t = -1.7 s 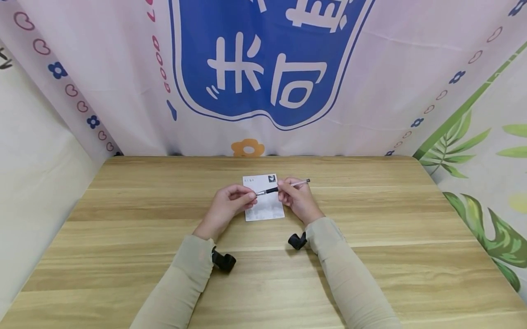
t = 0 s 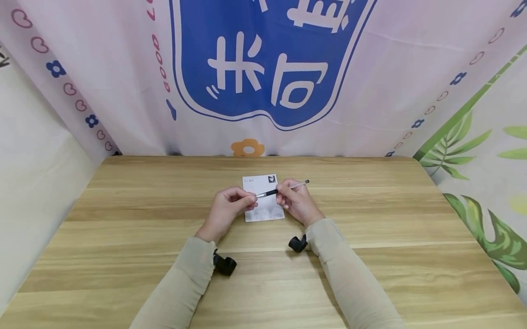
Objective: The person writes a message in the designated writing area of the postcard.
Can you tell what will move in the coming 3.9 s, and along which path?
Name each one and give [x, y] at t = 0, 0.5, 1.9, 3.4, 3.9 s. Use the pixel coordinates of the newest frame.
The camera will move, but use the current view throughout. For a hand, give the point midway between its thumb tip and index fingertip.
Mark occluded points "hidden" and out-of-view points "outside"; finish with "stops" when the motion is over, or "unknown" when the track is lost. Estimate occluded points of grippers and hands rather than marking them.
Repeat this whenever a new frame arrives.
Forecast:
clear pen with black grip: [281, 189] [281, 188] [270, 204] [281, 189] [291, 185]
left hand: [247, 198] [246, 195] [239, 183] [237, 185] [232, 184]
right hand: [270, 189] [270, 185] [257, 197] [270, 181] [281, 179]

